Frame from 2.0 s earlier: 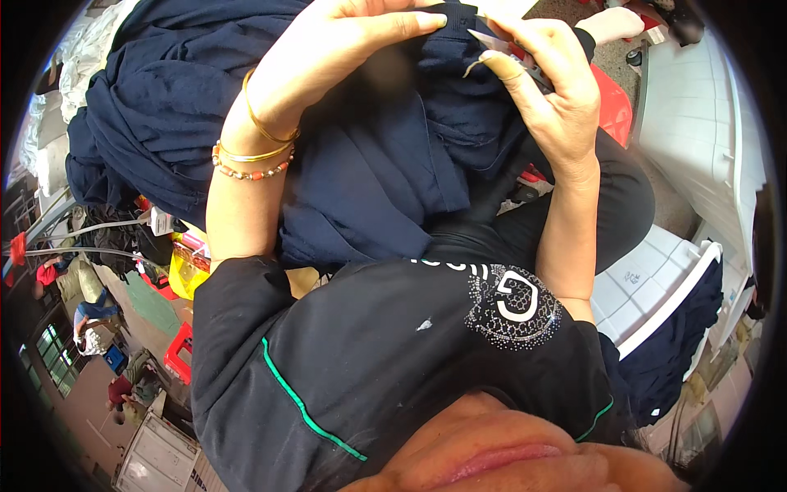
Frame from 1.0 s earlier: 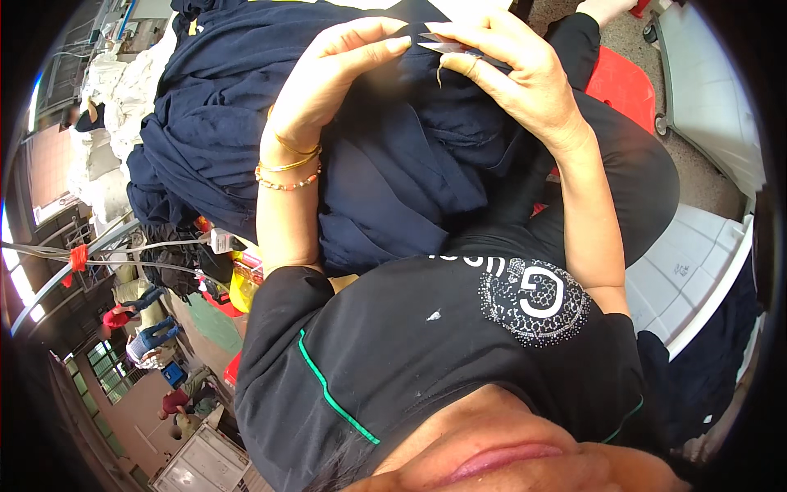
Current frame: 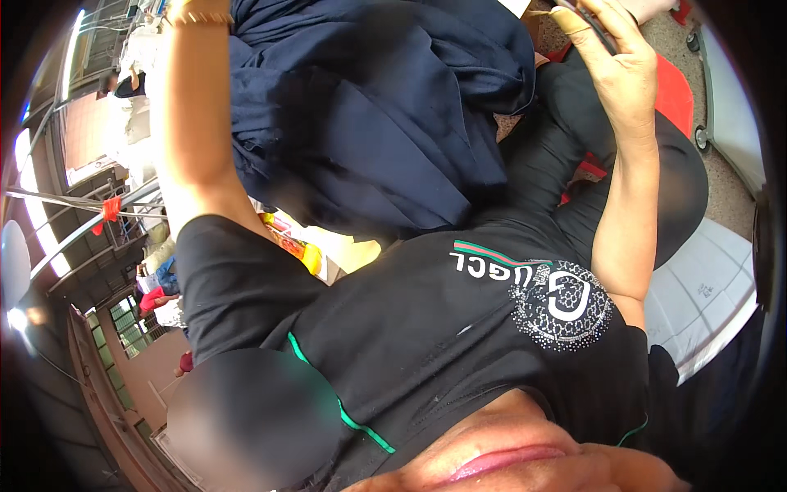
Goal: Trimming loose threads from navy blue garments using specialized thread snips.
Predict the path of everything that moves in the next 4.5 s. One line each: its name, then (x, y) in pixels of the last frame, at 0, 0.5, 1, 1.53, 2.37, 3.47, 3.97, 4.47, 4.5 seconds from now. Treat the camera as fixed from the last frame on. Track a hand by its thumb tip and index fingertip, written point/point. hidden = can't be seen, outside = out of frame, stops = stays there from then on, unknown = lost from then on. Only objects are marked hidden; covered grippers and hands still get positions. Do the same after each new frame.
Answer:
metal thread snips: (593, 25) (525, 42) (618, 32) (515, 29) hidden (665, 6) (574, 23) (563, 2) outside
navy blue buttoned garment: (393, 126) (403, 127) (407, 126) (391, 123) (396, 141) (449, 142) (425, 147) (432, 144) (431, 142)
right hand: (549, 14)/outside (504, 48)/(525, 44) outside/(642, 7) (493, 34)/(480, 11) outside (638, 5)/(637, 3) (544, 26)/outside (554, 16)/outside (552, 16)/outside

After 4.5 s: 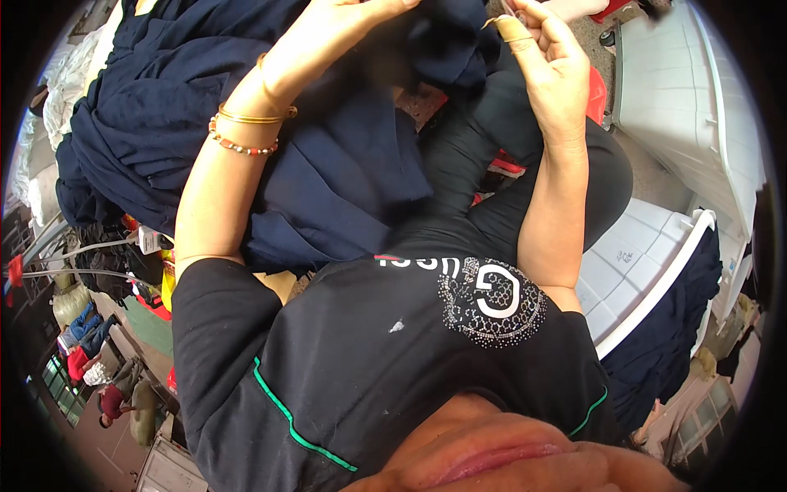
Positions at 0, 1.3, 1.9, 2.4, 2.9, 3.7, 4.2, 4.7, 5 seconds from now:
metal thread snips: (510, 10) (443, 12) (493, 18) (526, 26) (497, 25) (525, 16) (528, 8) (530, 36) (399, 89)
navy blue buttoned garment: (350, 148) (335, 128) (371, 123) (355, 149) (346, 144) (304, 153) (300, 155) (296, 156) (293, 164)
left hand: (411, 5)/outside (375, 5)/(397, 1) (355, 12)/outside (399, 11)/(419, 15) (408, 2)/(432, 4) outside unknown
right hand: (500, 25)/outside (435, 25)/(439, 8) (468, 10)/(480, 2) (495, 20)/outside (468, 34)/outside (501, 21)/outside (522, 19)/outside (483, 12)/outside (361, 98)/(369, 83)

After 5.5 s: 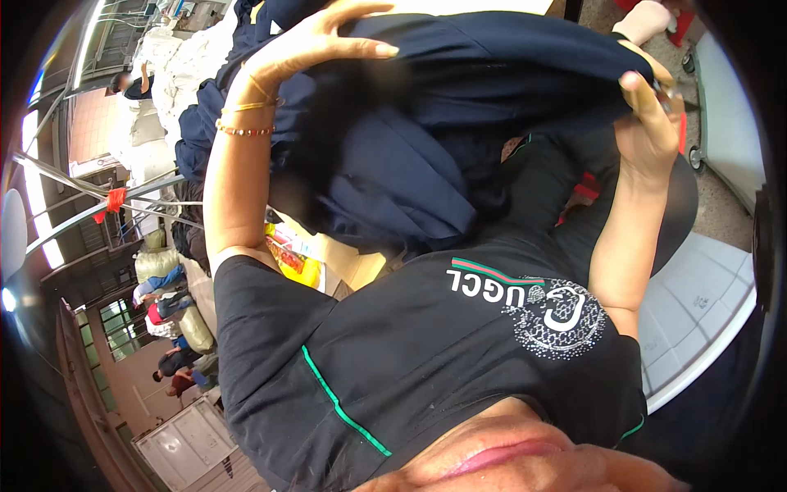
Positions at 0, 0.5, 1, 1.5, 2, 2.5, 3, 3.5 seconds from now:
metal thread snips: (668, 96) (703, 88) (591, 111) (528, 69) (512, 68) (520, 72) (530, 54) (485, 49)
navy blue buttoned garment: (418, 123) (431, 133) (417, 161) (425, 156) (429, 155) (427, 152) (415, 141) (419, 148)
left hand: (380, 49)/(386, 11) outside/(425, 3) (433, 105)/(422, 97) (460, 57)/(468, 63) (459, 57)/(472, 57) (477, 56)/(487, 62) (420, 35)/(435, 37) (434, 36)/(453, 35)
right hand: (631, 86)/(617, 49) (673, 80)/(669, 57) (565, 126)/(550, 113) (517, 78)/(513, 53) (508, 81)/(503, 55) (497, 78)/(501, 61) (502, 54)/(506, 32) (476, 58)/(469, 28)

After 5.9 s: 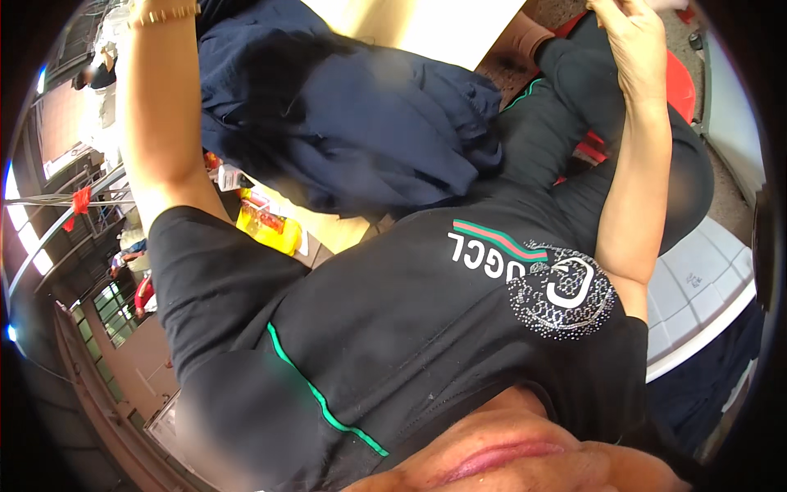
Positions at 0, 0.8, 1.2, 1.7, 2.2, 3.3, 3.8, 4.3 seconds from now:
metal thread snips: hidden (484, 66) (616, 40) (494, 4) outside outside outside outside
navy blue buttoned garment: (363, 123) (367, 119) (454, 68) (429, 77) (425, 78) (397, 82) (399, 61) (400, 48)
left hand: outside (268, 54)/(267, 43) (431, 17)/outside (396, 0)/outside outside (343, 2)/outside unknown
right hand: outside (450, 81)/(451, 74) (585, 43)/(571, 23) (482, 24)/outside (450, 2)/outside (392, 2)/outside unknown

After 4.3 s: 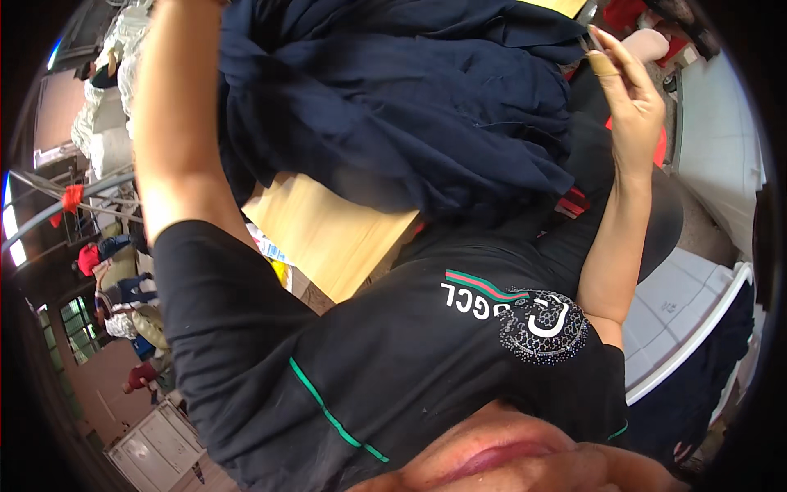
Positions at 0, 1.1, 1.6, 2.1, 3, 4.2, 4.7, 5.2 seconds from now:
metal thread snips: (600, 52) (593, 61) (540, 64) hidden (736, 208) (511, 91) (517, 75) (465, 101)
navy blue buttoned garment: (406, 105) (433, 105) (410, 115) (474, 107) (532, 107) (441, 162) (432, 163) (414, 160)
left hand: outside (371, 184)/(377, 174) unknown
right hand: (599, 58)/(598, 33) (570, 66)/(573, 43) (514, 74)/(497, 41) unknown

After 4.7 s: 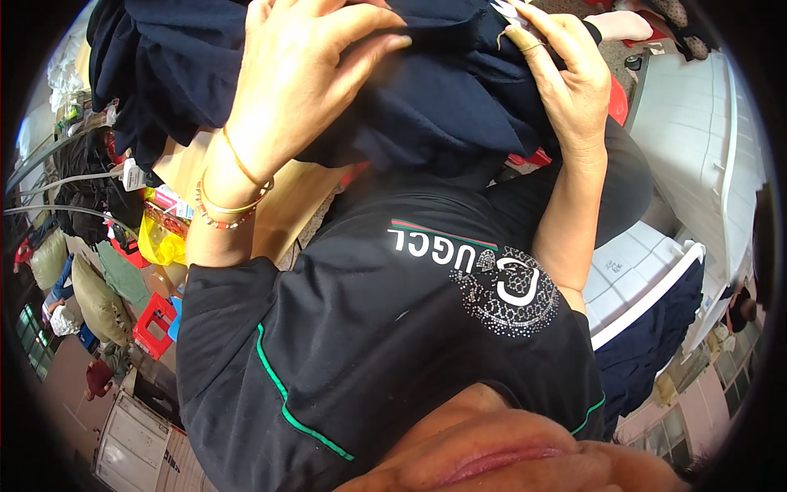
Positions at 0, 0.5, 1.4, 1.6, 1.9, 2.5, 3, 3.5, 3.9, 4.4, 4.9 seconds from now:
metal thread snips: (516, 20) (458, 31) (621, 43) (610, 66) (623, 88) hidden hidden (657, 144) (621, 141) (658, 162) (613, 135)
navy blue buttoned garment: (418, 92) (380, 89) (381, 67) (382, 64) (412, 95) (407, 28) (391, 21) (471, 94) (463, 112) (447, 115) (468, 105)
left hand: (414, 51)/(402, 25) (400, 4)/(388, 8) unknown
right hand: (514, 33)/(515, 3) (450, 47)/outside (608, 49)/(624, 29) (597, 69)/(610, 49) (598, 53)/(608, 37) (607, 76)/(617, 54) (657, 137)/(668, 104) (662, 168)/(682, 142) (587, 116)/(591, 108) (641, 151)/(643, 125) (579, 129)/(615, 86)

